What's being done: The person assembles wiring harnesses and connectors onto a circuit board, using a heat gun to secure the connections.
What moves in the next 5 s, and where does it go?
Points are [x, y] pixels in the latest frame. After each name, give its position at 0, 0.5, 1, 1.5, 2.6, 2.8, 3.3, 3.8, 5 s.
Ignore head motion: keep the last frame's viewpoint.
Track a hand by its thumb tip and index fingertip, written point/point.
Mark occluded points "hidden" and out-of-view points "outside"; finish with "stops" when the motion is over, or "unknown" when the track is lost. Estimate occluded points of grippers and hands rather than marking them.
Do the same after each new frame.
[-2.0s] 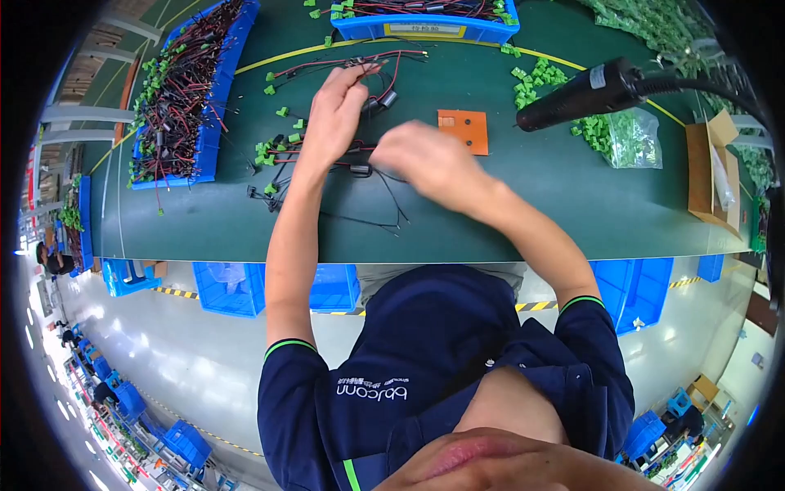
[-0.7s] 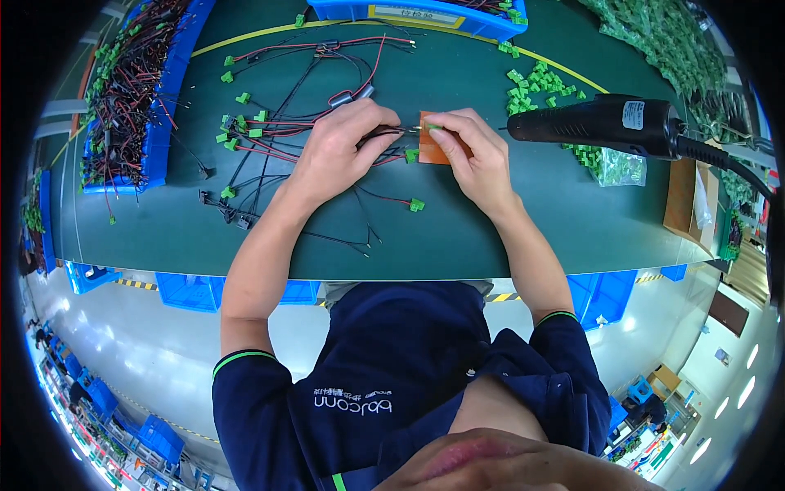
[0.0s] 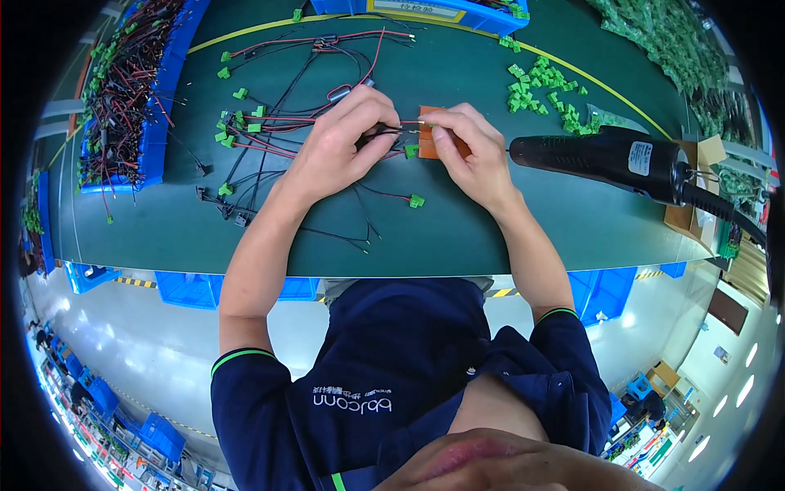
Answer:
black electric screwdriver: [601, 160] [601, 160] [601, 160] [601, 160] [601, 160] [601, 160] [601, 160] [601, 160] [573, 110]
red-black wire harness with cylindrical module: [321, 122] [320, 123] [325, 135] [323, 128] [317, 122] [318, 121] [317, 122] [322, 127] [350, 114]
green terminal connector: hidden hidden [436, 154] [440, 136] [432, 129] [432, 130] [429, 130] [433, 142] [458, 133]
left hand: [390, 137]/[392, 127] [396, 139]/[393, 131] [399, 143]/[396, 137] [398, 134]/[394, 131] [398, 133]/[391, 131] [397, 137]/[390, 135] [399, 138]/[393, 133] [410, 143]/[400, 140] [438, 131]/[431, 125]
right hand: [431, 131]/[427, 118] [423, 140]/[426, 135] [430, 149]/[431, 121] [434, 138]/[435, 115] [427, 139]/[432, 122] [432, 136]/[431, 122] [431, 139]/[428, 122] [435, 153]/[435, 136] [532, 82]/[554, 56]

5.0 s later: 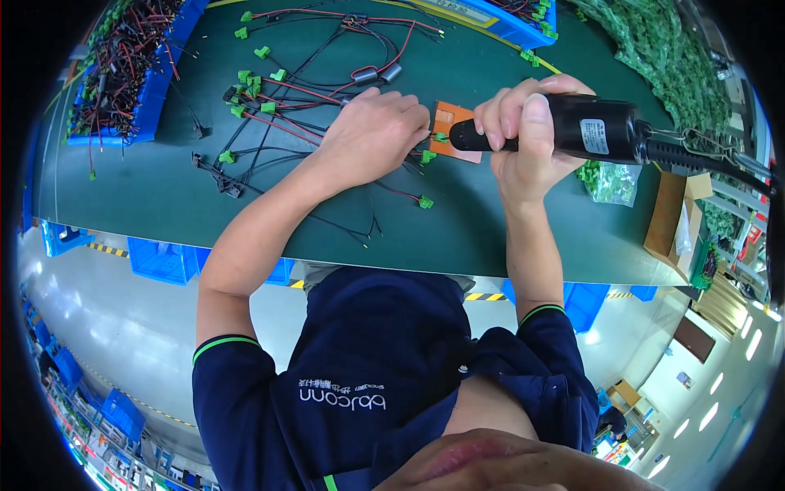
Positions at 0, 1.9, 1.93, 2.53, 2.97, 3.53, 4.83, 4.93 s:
black electric screwdriver: [558, 129] [557, 128] [557, 128] [543, 113] [593, 150] stops
red-black wire harness with cylindrical module: [337, 104] [339, 103] [338, 103] [310, 103] [281, 117] stops
red-black wire harness with cylindrical module: [391, 72] [391, 72] [391, 72] [391, 72] [333, 67] [264, 52] [299, 105] [301, 107]
green terminal connector: [440, 136] [440, 138] [440, 137] [388, 132] stops
left hand: [421, 132]/[415, 126] [424, 133]/[418, 126] [423, 133]/[417, 126] [393, 115]/[373, 111] [322, 77]/[317, 55] [285, 49]/[286, 33] [368, 117]/[378, 106] [374, 118]/[378, 110]
right hand: [521, 97]/[548, 74] [512, 96]/[539, 78] [509, 95]/[538, 77] [539, 105]/[537, 49] [477, 77]/[488, 67] [524, 72]/[527, 66] [415, 118]/[419, 102] [418, 120]/[421, 104]

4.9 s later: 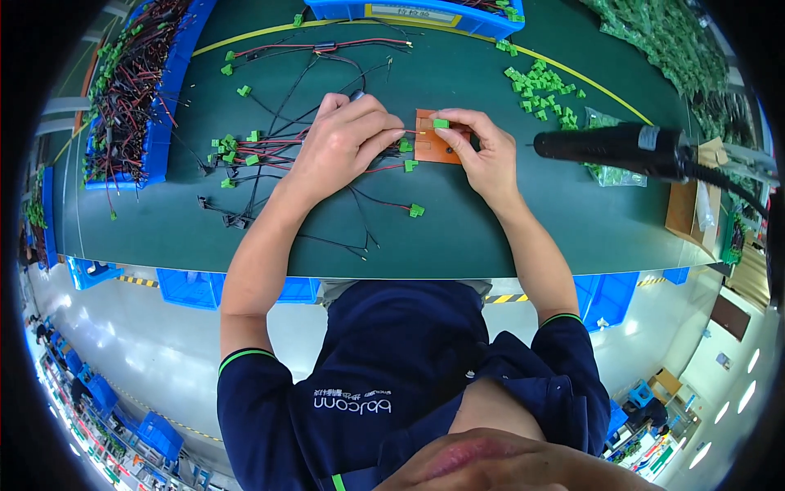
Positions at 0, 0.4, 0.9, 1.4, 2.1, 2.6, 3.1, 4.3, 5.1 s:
black electric screwdriver: [613, 147] [613, 147] [613, 147] [613, 147] [613, 147] [613, 147] [569, 133] [561, 126] [563, 118]
red-black wire harness with cylindrical module: [321, 131] [321, 134] [319, 134] [312, 137] [332, 126] [338, 125] [347, 120] stops
green terminal connector: [442, 123] [441, 129] [433, 135] [434, 135] [431, 145] [436, 145] [444, 142] [448, 143] [450, 145]
left hand: [395, 135]/[398, 126] [400, 137]/[402, 126] [401, 137]/[402, 130] [405, 145]/[407, 137] [412, 148]/[409, 144] [417, 146]/[413, 142] [426, 139]/[420, 137] [435, 141]/[430, 138] [437, 143]/[429, 139]
right hand: [438, 131]/[439, 115] [440, 139]/[440, 117] [437, 143]/[435, 125] [435, 142]/[436, 127] [433, 153]/[437, 140] [454, 195]/[461, 183] [503, 120]/[552, 75] [505, 106]/[537, 80] [514, 95]/[541, 70]

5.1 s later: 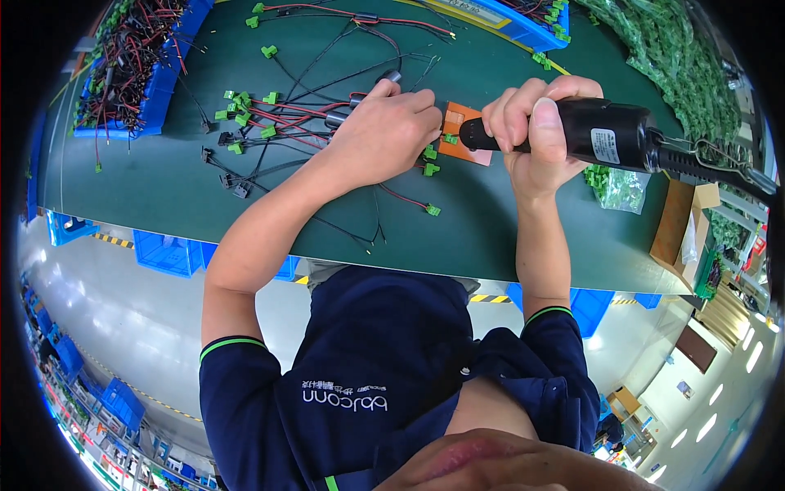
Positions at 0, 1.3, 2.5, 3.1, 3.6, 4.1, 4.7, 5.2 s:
black electric screwdriver: [567, 133] [608, 172] stops
red-black wire harness with cylindrical module: [356, 99] [323, 130] [323, 130] [323, 130] hidden hidden hidden hidden
red-black wire harness with cylindrical module: [391, 77] [391, 77] [340, 82] [341, 99] [295, 116] [281, 130] [295, 142] [294, 142]
green terminal connector: [450, 139] [408, 171] stops
green terminal connector: hidden [515, 77] [508, 80] [664, 259] [431, 127] [443, 108] [455, 125] [445, 128]
left hand: [433, 134]/[426, 129] [362, 92]/[358, 85] [352, 95]/[355, 81] [385, 90]/[388, 64] [390, 105]/[393, 95] [393, 121]/[389, 120] [413, 132]/[408, 129] [413, 135]/[408, 132]
right hand: [525, 103]/[556, 84] [520, 89]/[519, 79] [505, 85]/[510, 72] [645, 231]/[656, 232] [424, 134]/[432, 118] [438, 115]/[444, 104] [452, 130]/[454, 105] [440, 138]/[444, 118]

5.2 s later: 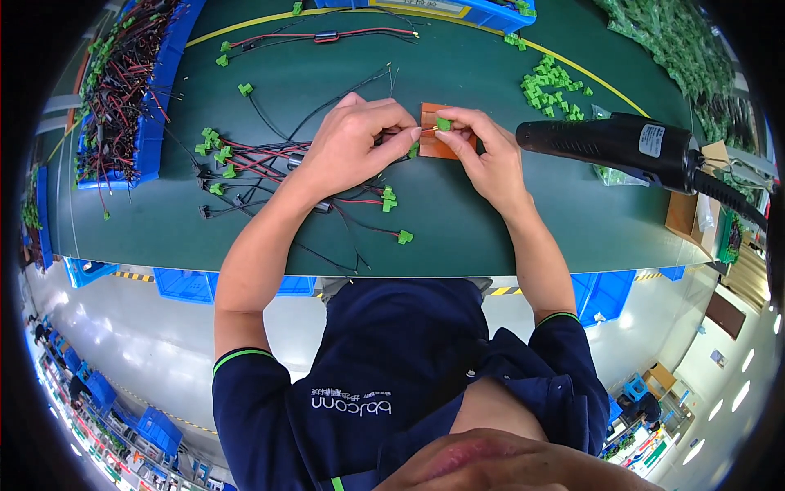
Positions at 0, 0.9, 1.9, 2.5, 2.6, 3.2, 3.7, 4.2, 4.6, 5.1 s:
black electric screwdriver: [608, 145] [608, 145] [608, 145] [608, 145] [608, 145] [554, 133] [540, 124] [538, 126] [541, 124] [520, 116]
green terminal connector: [443, 124] [444, 126] [435, 128] [431, 138] [430, 139] [434, 140] [431, 138] stops
right hand: [439, 136]/[440, 114] [442, 134]/[442, 117] [437, 137]/[436, 119] [441, 165]/[442, 153] [484, 198]/[491, 194] [498, 109]/[532, 76] [469, 99]/[505, 76] [464, 102]/[501, 75] [478, 100]/[516, 70] [449, 97]/[474, 86]

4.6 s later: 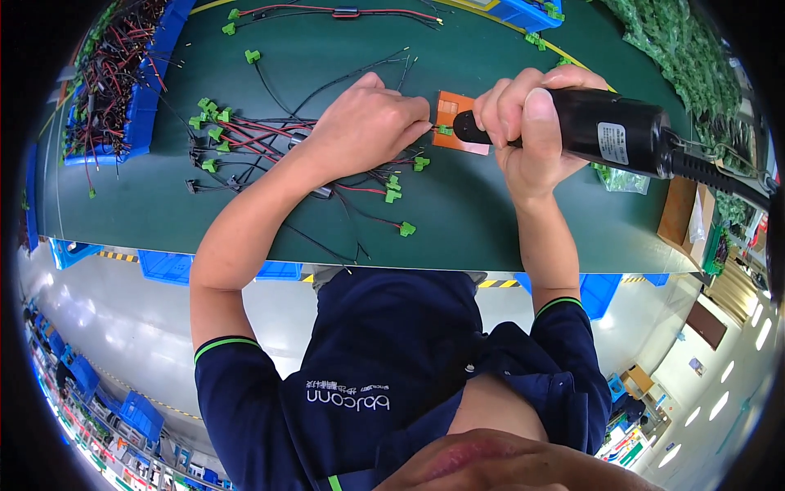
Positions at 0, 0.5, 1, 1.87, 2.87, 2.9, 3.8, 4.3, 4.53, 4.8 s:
black electric screwdriver: [567, 129] [546, 118] [635, 161] stops
red-black wire harness with cylindrical module: [299, 140] [296, 142] [315, 137] [318, 128] hidden hidden hidden hidden hidden hidden
red-black wire harness with cylindrical module: [346, 12] [346, 12] [346, 12] [299, 82] [338, 97] stops
green terminal connector: [445, 130] [441, 132] [439, 142] [450, 110] stops
left hand: [424, 128]/[412, 122] [421, 130]/[408, 126] [397, 136]/[395, 129] [358, 74]/[359, 67] [409, 135]/[410, 132] [409, 135]/[410, 131] [409, 123]/[404, 116] [411, 127]/[405, 119] stops
right hand: [513, 97]/[553, 73] [479, 89]/[505, 81] [516, 79]/[520, 47] [664, 151]/[669, 143] [444, 139]/[440, 118] [443, 140]/[439, 119] [439, 137]/[443, 118] stops

